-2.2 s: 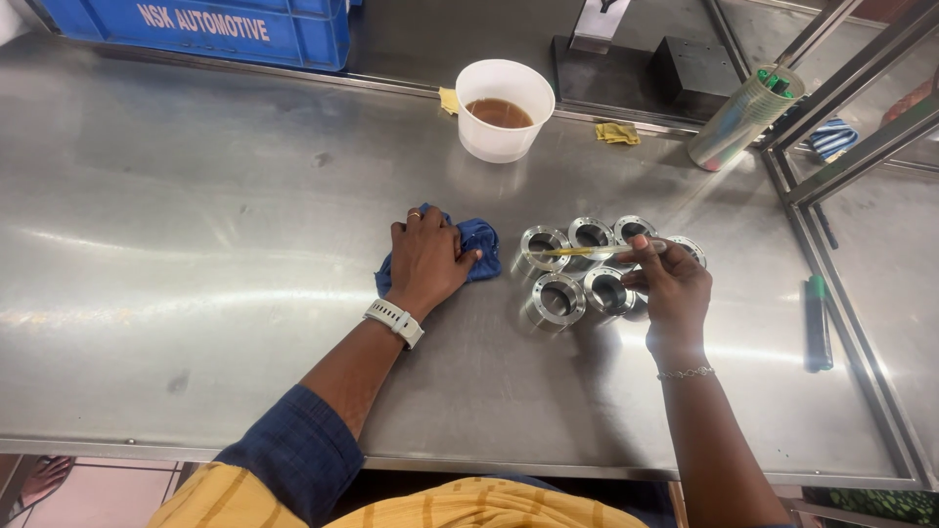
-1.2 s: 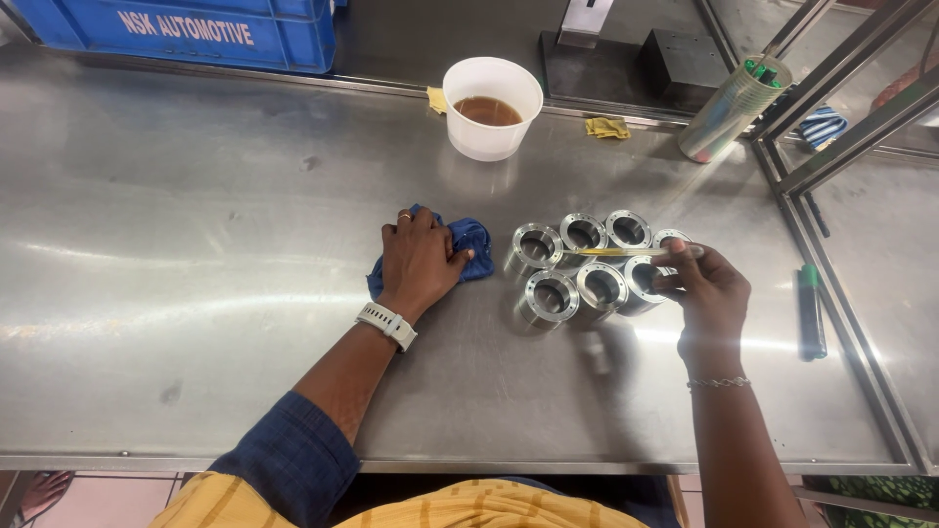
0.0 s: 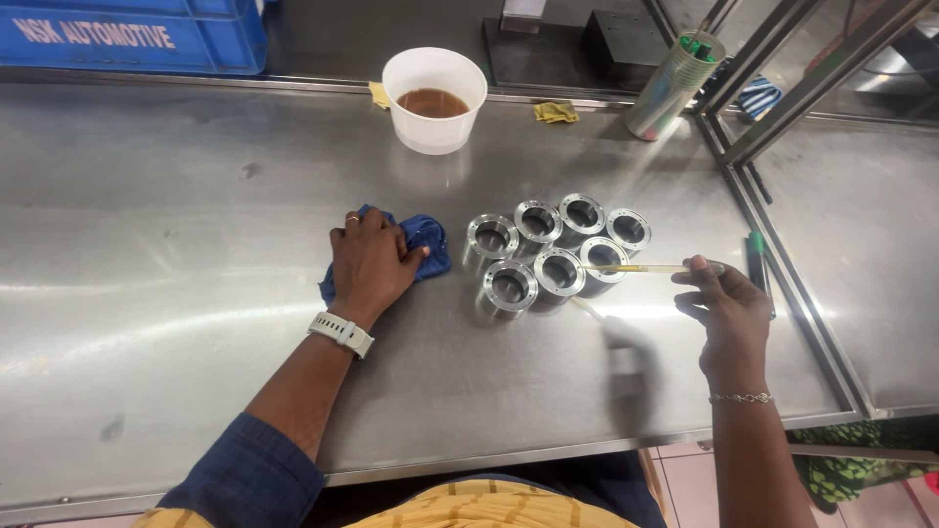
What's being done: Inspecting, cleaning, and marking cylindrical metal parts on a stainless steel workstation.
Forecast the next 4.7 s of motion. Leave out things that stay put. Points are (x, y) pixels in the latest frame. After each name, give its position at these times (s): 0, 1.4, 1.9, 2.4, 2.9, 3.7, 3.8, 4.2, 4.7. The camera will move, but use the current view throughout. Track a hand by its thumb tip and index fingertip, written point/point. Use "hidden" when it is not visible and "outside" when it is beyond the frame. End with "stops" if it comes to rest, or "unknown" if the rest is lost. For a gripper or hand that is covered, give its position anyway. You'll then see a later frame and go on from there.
clear plastic dropper: (654, 268) (631, 285) (587, 262) (575, 259) (580, 259) (565, 281) (564, 280) (578, 280) (610, 283)
right hand: (698, 258)/(688, 265) (674, 272)/(669, 280) (624, 249)/(615, 257) (619, 246)/(612, 253) (621, 245)/(615, 251) (603, 264)/(595, 271) (602, 264)/(595, 269) (621, 267)/(613, 274) (650, 269)/(644, 274)

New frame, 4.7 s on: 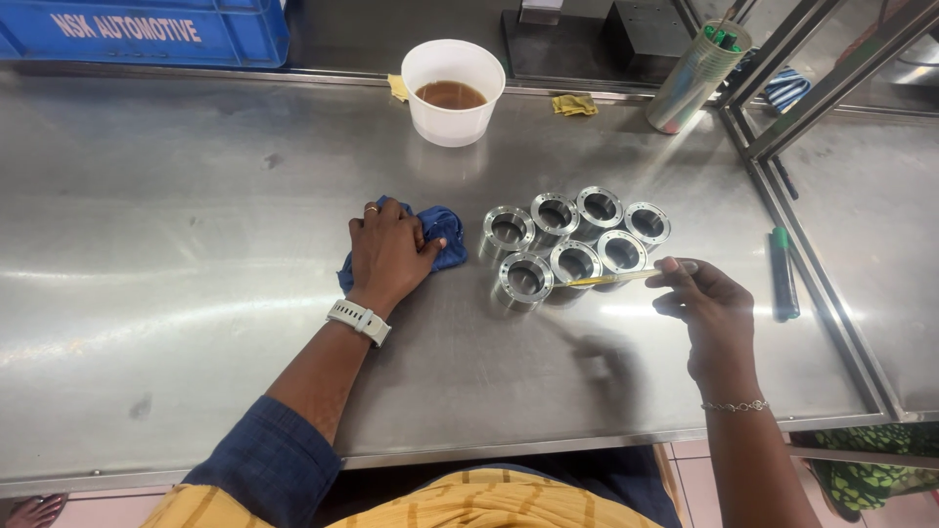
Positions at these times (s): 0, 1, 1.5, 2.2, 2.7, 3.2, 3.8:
clear plastic dropper: (625, 276) (692, 273) (726, 260) (719, 252) (679, 242) (685, 226) (686, 224)
right hand: (666, 263)/(660, 267) (743, 262)/(735, 271) (772, 254)/(763, 260) (760, 244)/(756, 251) (723, 233)/(715, 243) (719, 217)/(713, 226) (725, 214)/(719, 224)

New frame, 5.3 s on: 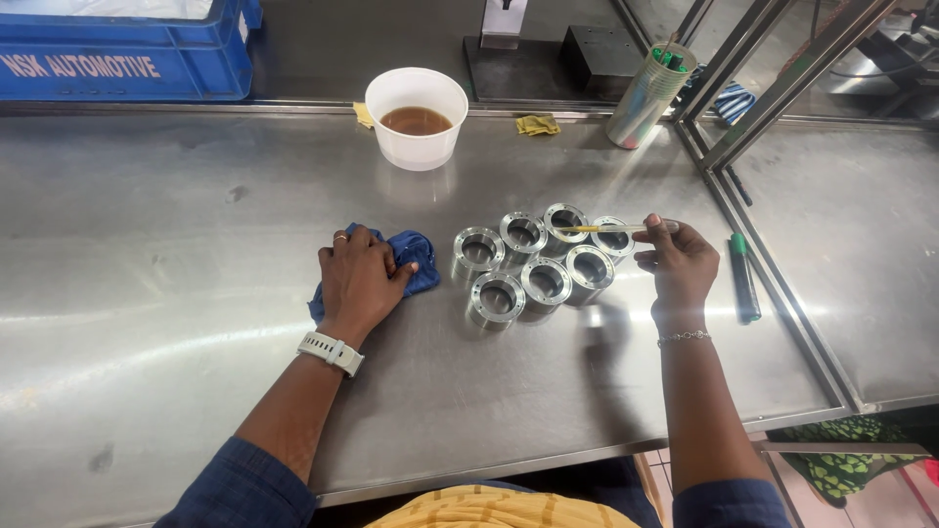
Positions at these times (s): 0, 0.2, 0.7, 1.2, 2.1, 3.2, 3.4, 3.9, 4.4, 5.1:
clear plastic dropper: (610, 227) (611, 227) (606, 229) (623, 226) (692, 263) (667, 237) (666, 236) (684, 234) (695, 238) (688, 225)
right hand: (652, 214)/(649, 224) (652, 214)/(649, 223) (643, 214)/(639, 224) (663, 219)/(657, 225) (737, 255)/(733, 265) (701, 226)/(696, 236) (699, 225)/(697, 235) (719, 229)/(714, 235) (731, 227)/(727, 238) (740, 230)/(727, 239)

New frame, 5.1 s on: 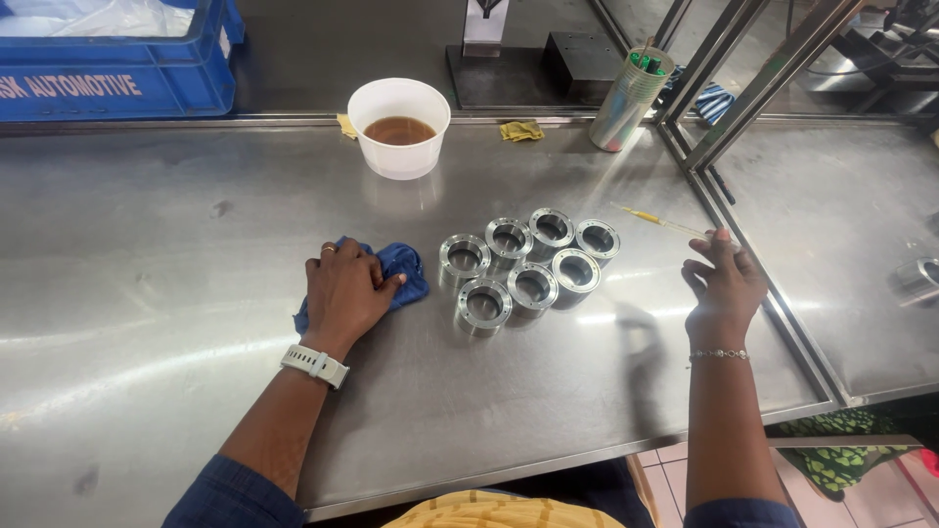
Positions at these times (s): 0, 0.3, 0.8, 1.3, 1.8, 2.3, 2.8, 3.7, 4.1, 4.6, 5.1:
clear plastic dropper: (669, 224) (652, 218) (686, 208) (639, 156) (556, 174) (499, 189) (615, 173) (420, 131) (428, 123) stops
blue cloth: (374, 279) (385, 352) (378, 371) (378, 371) (378, 371) (378, 371) (379, 366) (349, 377) (350, 352) (336, 355) (349, 403)
small yellow cloth: (521, 131) (521, 131) (521, 131) (521, 131) (521, 131) (521, 131) (521, 131) (521, 131) (521, 131) (511, 124) (548, 164)
steel cylindrical sleeve: (552, 229) (552, 229) (552, 229) (552, 229) (552, 229) (483, 221) stops
steel cylindrical sleeve: (597, 239) (597, 239) (597, 239) (597, 239) (578, 242) (532, 256) stops
steel cylindrical sleeve: (484, 304) (484, 304) (484, 304) (484, 304) (484, 304) (452, 308) stops
steel cylindrical sleeve: (533, 286) (533, 286) (533, 286) (533, 286) (533, 286) (504, 292) stops
steel cylindrical sleeve: (575, 271) (575, 271) (575, 271) (575, 271) (575, 271) (562, 301) stops
left hand: (406, 283)/(376, 293) (442, 305)/(392, 326) (439, 278)/(410, 284) (467, 310)/(455, 271) (554, 423)/(557, 357) (519, 392)/(514, 328) (394, 391)/(391, 361) (395, 401)/(387, 373) (390, 378)/(374, 377) (369, 354)/(344, 374) (381, 326)/(366, 309)
right hand: (719, 228)/(708, 237) (707, 245)/(697, 245) (710, 246)/(710, 248) (679, 190)/(649, 191) (598, 177)/(580, 189) (549, 186)/(536, 195) (647, 201)/(642, 205) (437, 117)/(451, 105) (533, 118)/(541, 115) (529, 126)/(528, 119) (571, 172)/(558, 166)

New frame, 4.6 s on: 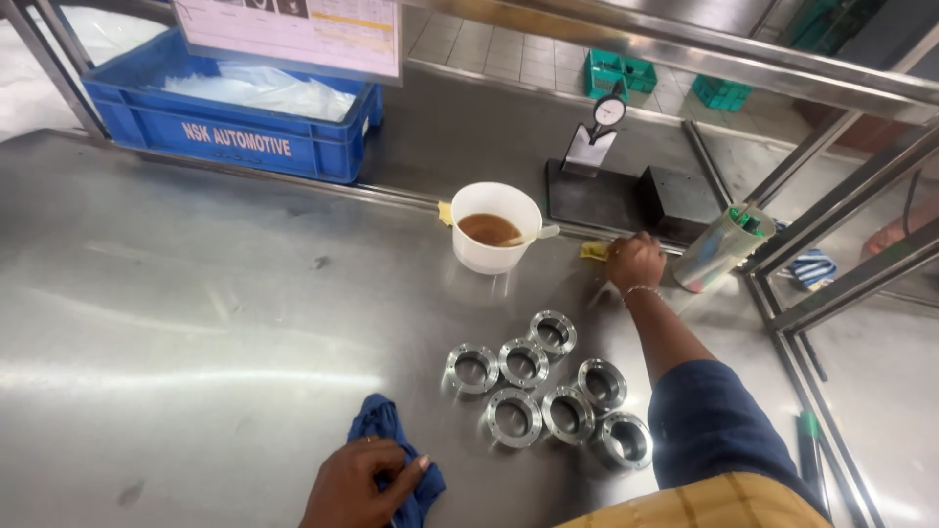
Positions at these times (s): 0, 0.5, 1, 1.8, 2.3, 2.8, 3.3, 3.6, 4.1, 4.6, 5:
blue cloth: (393, 458) (392, 527) stops
small yellow cloth: (599, 251) (645, 317) (592, 351) (474, 221) (468, 224) (468, 227) (527, 246) (573, 416) (565, 455) (565, 459) (537, 461)
steel cylindrical sleeve: (471, 370) (471, 370) (473, 377) (467, 380) (467, 392) (466, 407) (458, 426) (475, 412) outside outside outside
left hand: (422, 461)/(392, 477) (447, 444)/(436, 420) (469, 397)/(462, 330) (459, 395)/(462, 336) (460, 397)/(463, 342) (469, 401)/(470, 346) (490, 423)/(466, 336) (496, 411)/(479, 347) (530, 452)/(506, 412) outside/(537, 435) (465, 426)/(429, 368)
right hand: (613, 252)/(613, 245) (660, 320)/(646, 309) (610, 323)/(591, 313) (481, 222)/(488, 202) (467, 235)/(486, 223) (473, 242)/(482, 210) (544, 231)/(535, 230) (589, 389)/(572, 382) (546, 437)/(545, 403) (557, 441)/(550, 402) (547, 437)/(551, 397)

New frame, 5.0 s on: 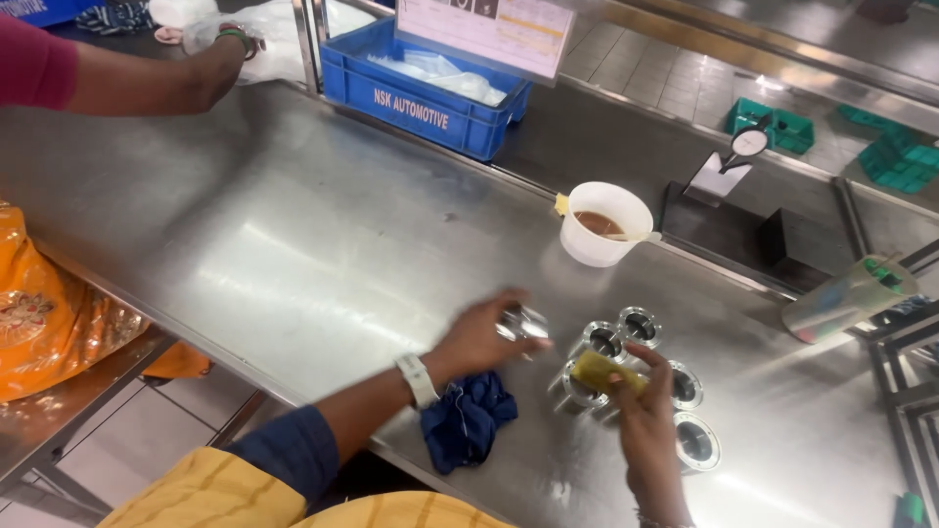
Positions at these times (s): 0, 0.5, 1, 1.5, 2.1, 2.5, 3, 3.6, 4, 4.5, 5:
small yellow cloth: (605, 374) (677, 410) (642, 422) (638, 410) (644, 432) (642, 427) (637, 421) (627, 423) (655, 455) (646, 441) (645, 437)
steel cylindrical sleeve: (521, 326) (355, 182) (355, 182) (355, 182) (355, 182) (355, 182) (355, 182) (355, 182) hidden hidden hidden
steel cylindrical sleeve: (603, 342) (603, 342) (603, 342) (603, 342) (603, 342) (603, 345) (612, 415) (532, 333) (444, 235) stops
steel cylindrical sleeve: (638, 326) (638, 326) (638, 326) (638, 326) (638, 326) (638, 326) (638, 326) (638, 326) (638, 326) (600, 380) (610, 422)
steel cylindrical sleeve: (581, 384) (581, 384) (596, 386) (605, 413) (443, 269) (364, 199) (364, 199) (364, 199) (364, 199) hidden hidden
left hand: (545, 346)/(524, 298) (487, 292)/(477, 232) (604, 418)/(615, 355) (610, 438)/(601, 392) (443, 265)/(446, 232) (606, 371)/(614, 310) (611, 443)/(606, 360) (539, 356)/(530, 309) (599, 359)/(617, 314) (604, 407)/(597, 343) (610, 451)/(612, 400)
right hand: (614, 379)/(626, 351) (689, 411)/(697, 388) (657, 423)/(673, 398) (633, 415)/(633, 384) (660, 430)/(665, 402) (663, 431)/(670, 404) (632, 420)/(638, 389) (641, 425)/(654, 391) (669, 456)/(677, 421) (660, 448)/(677, 419) (641, 433)/(651, 400)

